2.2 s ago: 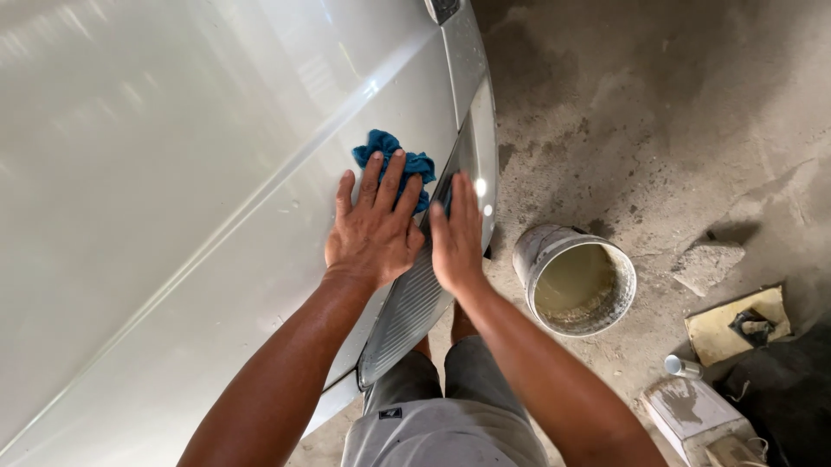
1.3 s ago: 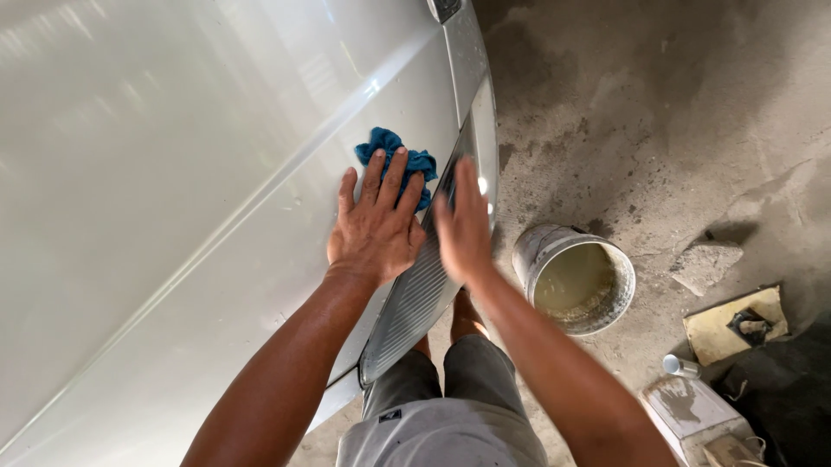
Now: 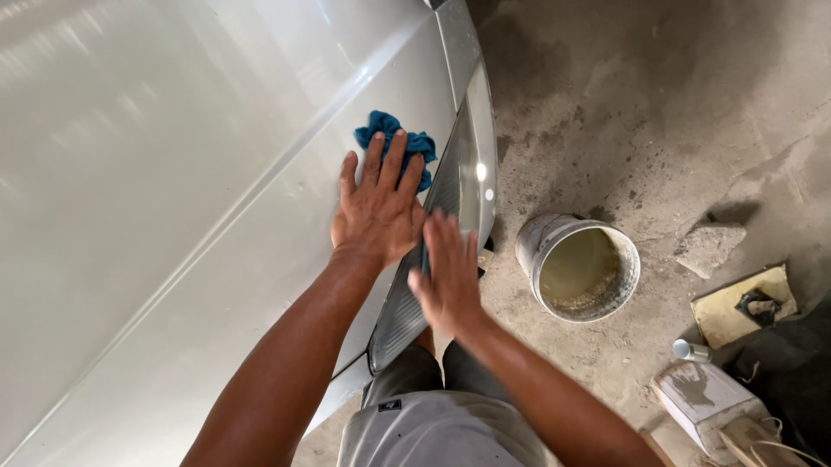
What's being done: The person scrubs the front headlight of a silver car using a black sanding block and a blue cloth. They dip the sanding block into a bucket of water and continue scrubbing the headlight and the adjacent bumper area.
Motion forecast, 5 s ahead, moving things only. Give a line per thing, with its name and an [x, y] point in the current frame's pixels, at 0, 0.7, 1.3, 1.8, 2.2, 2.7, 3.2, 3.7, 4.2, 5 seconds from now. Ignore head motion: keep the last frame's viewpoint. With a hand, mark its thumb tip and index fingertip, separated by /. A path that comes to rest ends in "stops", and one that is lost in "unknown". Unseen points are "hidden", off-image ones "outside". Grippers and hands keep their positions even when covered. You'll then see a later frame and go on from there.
blue cloth: [396, 143] [398, 137] [397, 144] [396, 142] [397, 143] [452, 130] [487, 206] [469, 147] [390, 189] [379, 182]
black sanding block: hidden [447, 175] [453, 166] [469, 161] [463, 219] [464, 255] [548, 270] [555, 247] [487, 192] [450, 281]
left hand: [413, 204]/[415, 155] [415, 201]/[417, 150] [414, 203]/[416, 151] [413, 202]/[416, 152] [414, 202]/[416, 152] [462, 190]/[469, 144] [471, 275]/[480, 245] [481, 218]/[486, 183] [397, 246]/[404, 200] [389, 235]/[395, 186]
right hand: [416, 275]/[433, 217] [439, 203]/[455, 151] [449, 188]/[459, 145] [464, 163]/[474, 141] [457, 221]/[473, 191] [455, 259]/[466, 230] [562, 268]/[543, 246] [569, 243]/[553, 223] [479, 205]/[485, 178] [436, 289]/[461, 250]

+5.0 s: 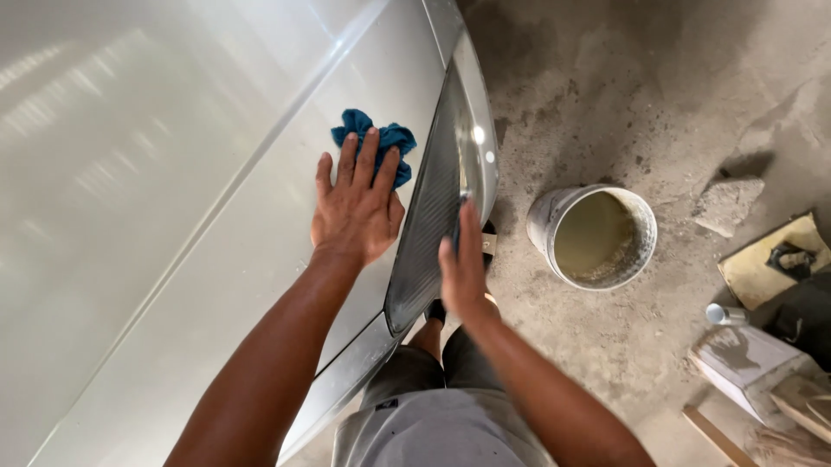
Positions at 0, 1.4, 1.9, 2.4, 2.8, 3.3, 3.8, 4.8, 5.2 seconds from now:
black sanding block: [458, 236] [470, 154] [453, 156] [433, 218] hidden hidden hidden hidden hidden
right hand: [445, 244]/[466, 207] [466, 164]/[479, 145] [445, 160]/[461, 126] [422, 222]/[442, 180] [400, 294]/[420, 241] [398, 296]/[417, 243] [393, 299]/[411, 243] [401, 296]/[422, 239] [419, 184]/[441, 142]

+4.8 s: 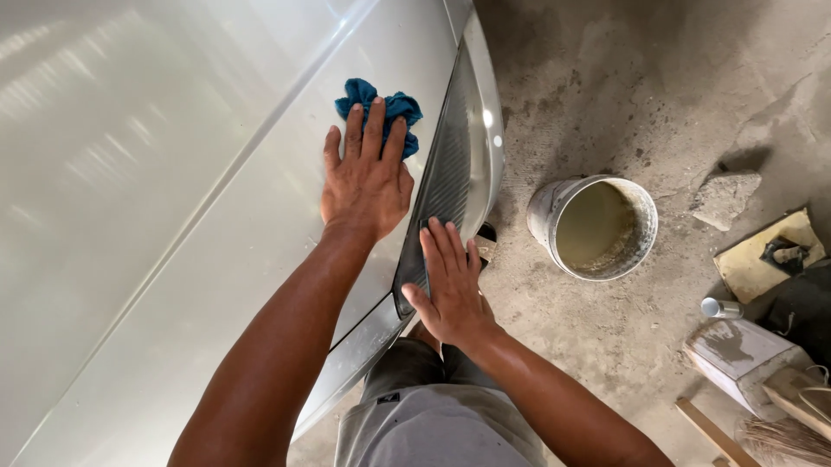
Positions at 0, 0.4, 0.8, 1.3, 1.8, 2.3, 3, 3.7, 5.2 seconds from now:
blue cloth: [379, 112] [381, 115] [381, 117] [378, 114] [380, 121] [381, 119] [475, 68] [488, 101] [354, 142]
black sanding block: hidden hidden hidden hidden hidden [473, 156] [555, 230] [560, 232] hidden
left hand: [400, 170]/[396, 119] [401, 171]/[399, 120] [401, 171]/[397, 121] [401, 170]/[396, 121] [401, 172]/[397, 124] [403, 174]/[398, 125] [492, 127]/[487, 98] [469, 174]/[488, 143] [384, 188]/[377, 142]
right hand: [409, 277]/[430, 221] [429, 163]/[451, 123] [429, 169]/[454, 135] [428, 214]/[449, 172] [421, 230]/[446, 185] [468, 151]/[478, 125] [560, 220]/[552, 205] [563, 223]/[556, 206] [416, 201]/[451, 156]

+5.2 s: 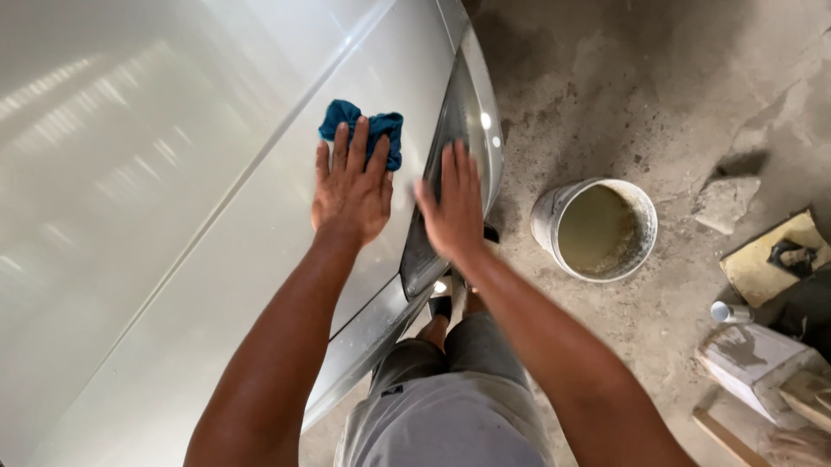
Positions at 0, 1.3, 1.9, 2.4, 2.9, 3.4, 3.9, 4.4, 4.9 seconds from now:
right hand: [419, 185]/[451, 147] [380, 308]/[417, 251] [385, 273]/[423, 225] [385, 282]/[420, 233] [384, 295]/[420, 243] [387, 289]/[421, 236] [391, 268]/[428, 218] [390, 254]/[426, 202] [400, 212]/[436, 167]

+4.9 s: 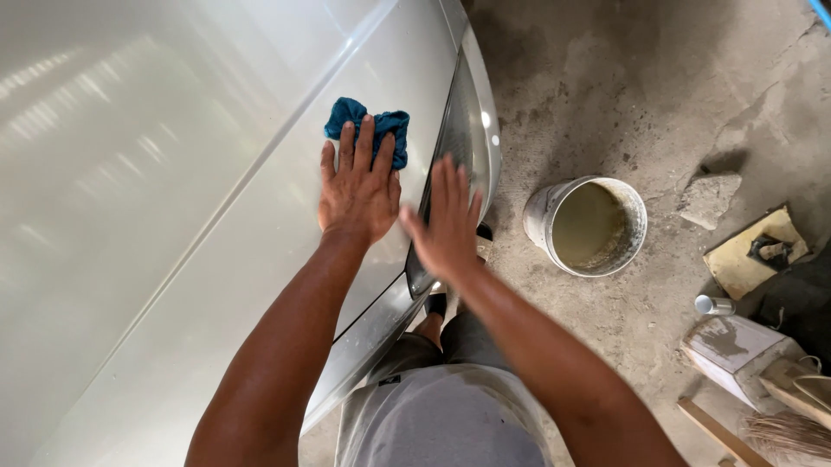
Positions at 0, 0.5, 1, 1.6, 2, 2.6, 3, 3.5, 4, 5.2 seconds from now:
blue cloth: [367, 130] [367, 130] [369, 133] [366, 139] [387, 132] [487, 179] [460, 49] [462, 207] [399, 176] [434, 148]
black sanding block: hidden hidden hidden [451, 101] [480, 204] [555, 211] [563, 211] [548, 197] hidden [463, 219]
left hand: [394, 173]/[387, 131] [394, 176]/[387, 135] [396, 179]/[388, 140] [394, 183]/[386, 147] [412, 173]/[402, 136] [492, 226]/[493, 200] [483, 95]/[474, 74] [455, 255]/[479, 225] [413, 223]/[412, 183] [443, 194]/[444, 156]
right hand: [405, 210]/[440, 165] [418, 155]/[453, 121] [426, 126]/[457, 98] [437, 100]/[459, 82] [463, 204]/[481, 175] [556, 207]/[547, 191] [565, 208]/[556, 192] [549, 193]/[542, 176] [444, 242]/[469, 206] [452, 223]/[468, 188]

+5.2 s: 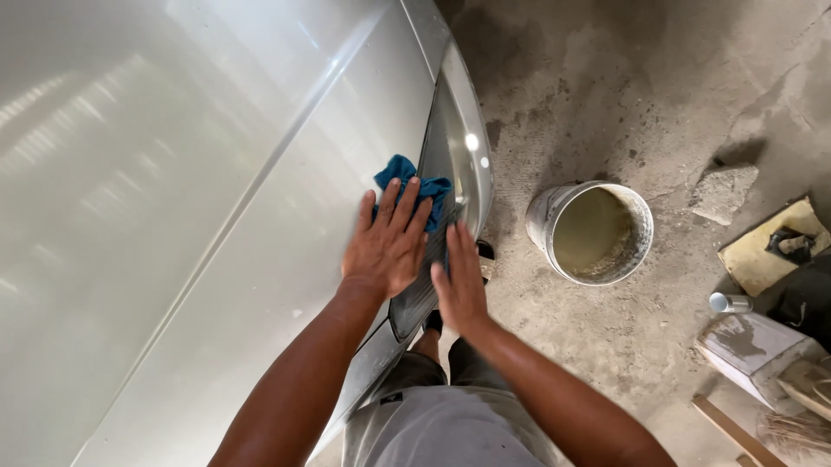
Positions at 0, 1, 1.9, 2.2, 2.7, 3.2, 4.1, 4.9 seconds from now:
black sanding block: [448, 259] [460, 222] [457, 237] [456, 243] [451, 244] [455, 225] [472, 171] [472, 248]
right hand: [435, 266]/[453, 226] [454, 224]/[470, 192] [444, 138]/[453, 114] [451, 250]/[457, 206] [444, 245]/[453, 201] [446, 231]/[460, 190] [473, 170]/[477, 158] [466, 243]/[477, 224]

